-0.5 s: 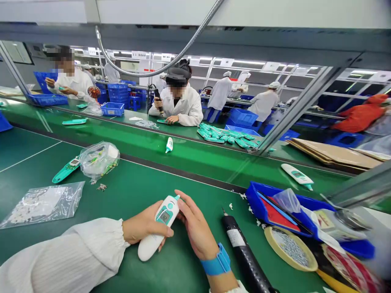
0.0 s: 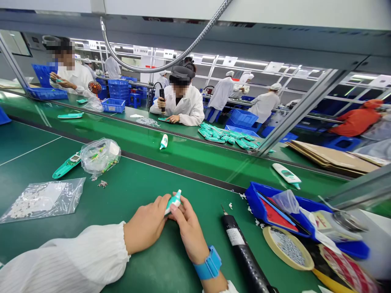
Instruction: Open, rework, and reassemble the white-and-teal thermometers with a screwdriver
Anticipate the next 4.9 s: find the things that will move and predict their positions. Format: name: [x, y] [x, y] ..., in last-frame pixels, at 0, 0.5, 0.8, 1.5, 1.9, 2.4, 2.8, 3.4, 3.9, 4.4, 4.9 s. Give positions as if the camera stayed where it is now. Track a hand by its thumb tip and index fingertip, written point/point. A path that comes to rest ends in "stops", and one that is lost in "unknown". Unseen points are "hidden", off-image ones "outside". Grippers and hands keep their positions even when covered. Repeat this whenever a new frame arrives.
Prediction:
white-and-teal thermometer (teal body with circuit board): [169, 208] [171, 209] [173, 215] [189, 185] [186, 187] [183, 190] [181, 192] [195, 225] [198, 237] [202, 244] [204, 245]
pair of green-and-yellow batteries: hidden hidden hidden [169, 199] [145, 173] [141, 174] [137, 174] [126, 176] stops
black electric screwdriver: [247, 258] [247, 258] [247, 258] [247, 258] [247, 258] [247, 258] [247, 258] outside outside hidden outside
left hand: [164, 215]/[173, 198] [169, 215]/[170, 195] [174, 219]/[167, 219] [167, 202]/[166, 190] [149, 176]/[146, 172] [128, 163]/[125, 158] [127, 157]/[125, 153] [205, 244]/[197, 229] [198, 210]/[214, 231] [202, 219]/[215, 236] [202, 219]/[216, 240]
right hand: [173, 203]/[171, 194] [178, 203]/[179, 192] [188, 199]/[187, 195] [205, 181]/[202, 195] [200, 184]/[199, 197] [196, 184]/[191, 189] [196, 186]/[189, 190] [259, 279]/[246, 248] outside/[250, 284] unknown

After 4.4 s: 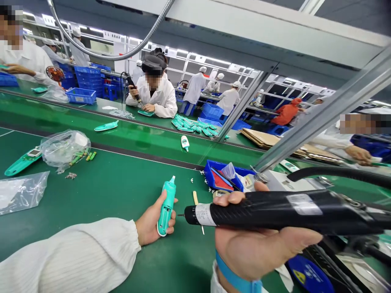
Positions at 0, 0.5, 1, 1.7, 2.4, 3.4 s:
black electric screwdriver: [275, 212] [227, 196] [229, 198] [278, 230] [247, 236] [283, 262]
left hand: [166, 190]/[177, 201] [166, 189]/[177, 202] [168, 189]/[178, 203] [176, 201]/[179, 205] [178, 207]/[173, 202] [178, 211]/[174, 204]
right hand: [323, 230]/[257, 183] [266, 219]/[218, 180] [263, 221]/[212, 185] [354, 279]/[246, 200] [309, 280]/[227, 208] outside/[263, 226]

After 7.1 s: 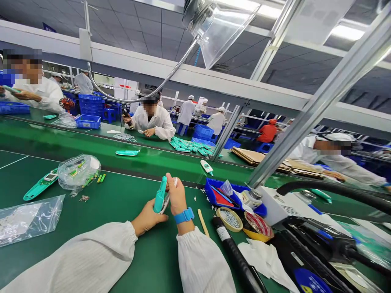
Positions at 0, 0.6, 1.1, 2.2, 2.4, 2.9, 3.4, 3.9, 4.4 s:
white-and-teal thermometer (teal body with circuit board): [160, 196] [152, 194] [157, 233] [167, 239] [169, 251] [166, 247] [167, 249] [168, 252] [168, 252]
thin pick tool with cream handle: [205, 226] [205, 226] [205, 226] [205, 226] [200, 219] [206, 222] [216, 229] [209, 234] [205, 235]
left hand: [171, 217]/[169, 205] [159, 200]/[156, 187] [168, 210]/[167, 190] [180, 223]/[174, 238] [181, 235]/[180, 244] [178, 264]/[176, 237] [181, 251]/[177, 242] [180, 242]/[173, 246] [179, 243]/[173, 247]
right hand: [169, 173]/[168, 183] [170, 201]/[163, 198] [158, 225]/[150, 236] [196, 229]/[195, 230] [199, 222]/[199, 214] [205, 225]/[204, 226] [209, 231]/[203, 232] [205, 240]/[197, 242] [199, 241]/[191, 243]

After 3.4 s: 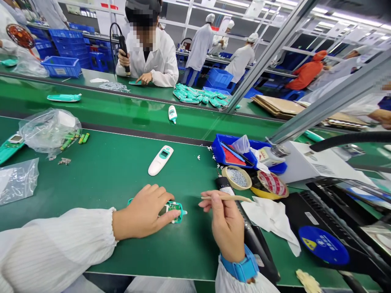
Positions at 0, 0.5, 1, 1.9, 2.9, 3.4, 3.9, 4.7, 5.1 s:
thin pick tool with cream handle: [226, 197] [216, 207] [209, 207] [207, 207] [209, 209] [211, 211] [211, 211] [217, 214] [199, 210]
left hand: [177, 214]/[174, 202] [177, 204]/[170, 206] [176, 205]/[169, 206] [177, 204]/[169, 206] [177, 205]/[169, 207] [177, 205]/[170, 206] [177, 205]/[170, 207] [178, 235]/[172, 207] [177, 235]/[170, 206]
right hand: [214, 195]/[206, 195] [209, 207]/[197, 208] [200, 207]/[190, 208] [194, 205]/[186, 209] [197, 207]/[187, 211] [200, 208]/[189, 213] [198, 208]/[188, 214] [205, 204]/[195, 209] [193, 205]/[183, 210]

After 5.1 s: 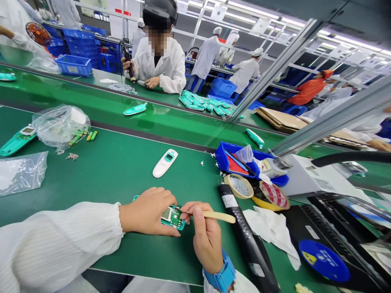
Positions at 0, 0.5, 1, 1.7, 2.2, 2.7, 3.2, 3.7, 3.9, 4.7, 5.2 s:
thin pick tool with cream handle: [208, 214] [206, 214] [203, 207] [218, 238] [215, 236] [214, 233] [221, 237] [216, 239] [216, 236] [217, 239] [210, 238]
left hand: [180, 239]/[173, 209] [180, 240]/[172, 209] [179, 239]/[172, 209] [171, 230]/[176, 209] stops
right hand: [197, 209]/[188, 214] [195, 209]/[185, 214] [191, 204]/[182, 211] [209, 230]/[194, 235] [204, 230]/[190, 234] [202, 225]/[190, 233] [212, 229]/[199, 233] [203, 230]/[191, 233] [203, 227]/[191, 232] [204, 229]/[191, 233] [200, 232]/[187, 232]

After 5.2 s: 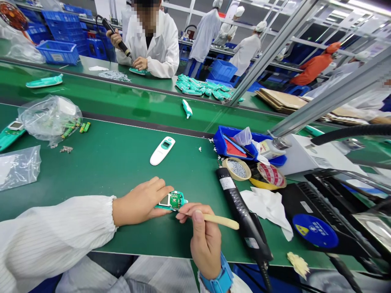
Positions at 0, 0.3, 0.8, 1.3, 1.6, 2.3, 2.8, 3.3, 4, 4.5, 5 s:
white-and-teal thermometer (teal body with circuit board): [165, 199] [165, 200] [165, 200] [166, 200] [163, 202] [123, 178] [105, 177] [156, 177] [190, 172] [187, 170] [187, 167]
white thermometer front cover: [162, 151] [162, 151] [162, 151] [162, 151] [162, 151] [163, 147] [167, 196] [179, 230] [203, 211] [202, 207] [201, 205]
thin pick tool with cream handle: [208, 217] [205, 216] [205, 216] [201, 215] [218, 194] [205, 174] stops
left hand: [170, 210]/[174, 192] [171, 210]/[175, 192] [171, 210]/[174, 192] [171, 211]/[175, 193] [165, 216]/[168, 190] [133, 191]/[129, 177] [121, 183]/[122, 177] [173, 195]/[165, 181] [206, 186]/[194, 177] [196, 182]/[193, 173] [199, 179]/[191, 170]
right hand: [199, 212]/[186, 214] [195, 211]/[183, 214] [194, 211]/[181, 214] [189, 210]/[178, 216] [203, 193]/[195, 194] [154, 147]/[173, 133] [171, 183]/[158, 178] [168, 223]/[169, 201] [203, 204]/[200, 188] [209, 188]/[205, 183] [205, 192]/[205, 179]

